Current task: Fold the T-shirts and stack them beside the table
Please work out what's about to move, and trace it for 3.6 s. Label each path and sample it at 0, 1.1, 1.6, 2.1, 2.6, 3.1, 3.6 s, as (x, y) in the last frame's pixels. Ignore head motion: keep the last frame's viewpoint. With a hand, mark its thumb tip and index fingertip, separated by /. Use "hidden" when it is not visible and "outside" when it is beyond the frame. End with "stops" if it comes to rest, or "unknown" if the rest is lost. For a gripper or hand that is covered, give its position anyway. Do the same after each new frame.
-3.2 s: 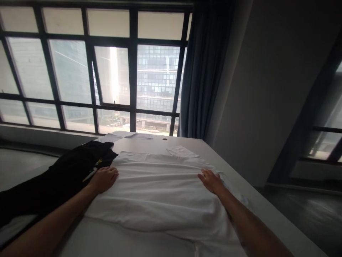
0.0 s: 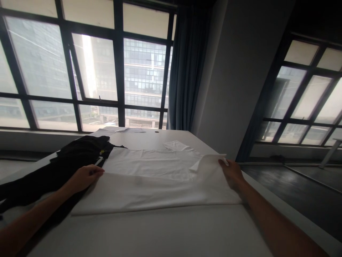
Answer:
white T-shirt: (163, 178) (162, 185) (152, 184) (150, 180) (153, 184) (159, 187) (160, 187)
right hand: (217, 162)/(217, 165) (224, 186)/(223, 178) (177, 148)/(179, 149) (180, 151)/(178, 149) (199, 154)/(199, 152) (206, 171)/(212, 173) (215, 191)/(209, 179)

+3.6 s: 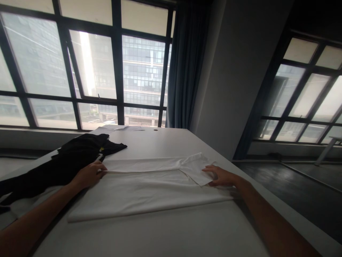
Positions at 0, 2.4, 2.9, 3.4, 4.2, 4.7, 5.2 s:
white T-shirt: (158, 182) (158, 182) (156, 170) (159, 171) (163, 170) (158, 176) (153, 177)
left hand: (106, 171)/(106, 173) (100, 190)/(99, 178) (108, 171)/(109, 167) (107, 169)/(105, 164) (108, 179)/(111, 169) (118, 192)/(115, 193) (115, 184)/(118, 175)

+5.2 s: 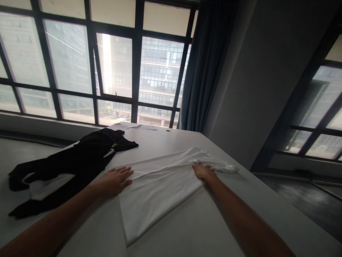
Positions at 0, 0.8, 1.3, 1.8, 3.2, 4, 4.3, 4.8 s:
white T-shirt: (167, 178) (161, 165) (166, 169) (181, 187) (178, 179) (174, 183) (171, 180) (173, 179)
left hand: (131, 181)/(133, 172) (140, 188)/(145, 180) (131, 182)/(137, 181) (145, 183)/(145, 186) (141, 183)/(144, 185) (149, 171)/(149, 161) (143, 165)/(143, 161) (158, 193)/(160, 178)
right hand: (193, 164)/(199, 162) (172, 158)/(173, 157) (189, 190)/(181, 187) (208, 190)/(202, 192) (203, 185)/(196, 186) (197, 177)/(193, 171) (193, 169)/(189, 166) (193, 178)/(190, 175)

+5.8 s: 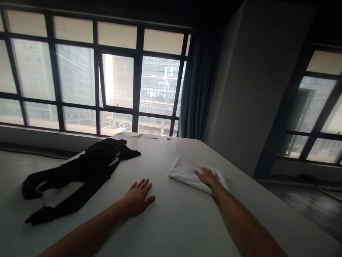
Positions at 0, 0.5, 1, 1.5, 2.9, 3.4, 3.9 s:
white T-shirt: (197, 176) (239, 184) (245, 185) (265, 191) stops
black T-shirt with pink lettering: (85, 166) (85, 166) (87, 167) hidden (164, 186) (176, 189) (165, 162)
left hand: (156, 197)/(154, 183) (156, 197)/(153, 184) (103, 164)/(101, 161) unknown
right hand: (196, 171)/(202, 169) (234, 176)/(239, 177) (234, 178)/(238, 180) (196, 180)/(194, 172) (187, 213)/(171, 184) (213, 183)/(206, 184) (208, 135)/(207, 135)

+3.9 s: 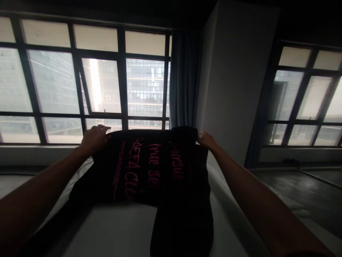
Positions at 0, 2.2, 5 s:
black T-shirt with pink lettering: (150, 170) (146, 190) (147, 195)
right hand: (191, 136)/(191, 135) (212, 208)/(206, 209) (197, 173)/(194, 171)

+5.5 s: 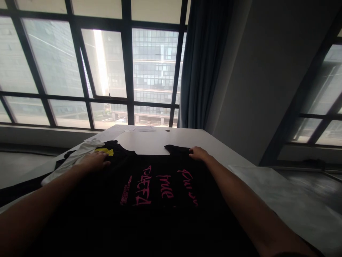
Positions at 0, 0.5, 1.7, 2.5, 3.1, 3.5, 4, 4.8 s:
black T-shirt with pink lettering: (152, 196) (148, 192) (162, 214) (151, 197) (142, 181) (157, 197) (184, 216) (197, 241)
left hand: (109, 163)/(109, 156) (106, 149)/(106, 148) (101, 191)/(103, 174) (95, 171)/(96, 168) (96, 187)/(104, 175) (107, 225)/(118, 200) outside/(150, 236) outside/(155, 250)
right hand: (189, 156)/(188, 152) (194, 143)/(193, 141) (231, 220)/(226, 185) (201, 147)/(203, 137) (168, 198)/(158, 187) (194, 207)/(183, 207) (241, 247)/(213, 218) outside/(245, 247)

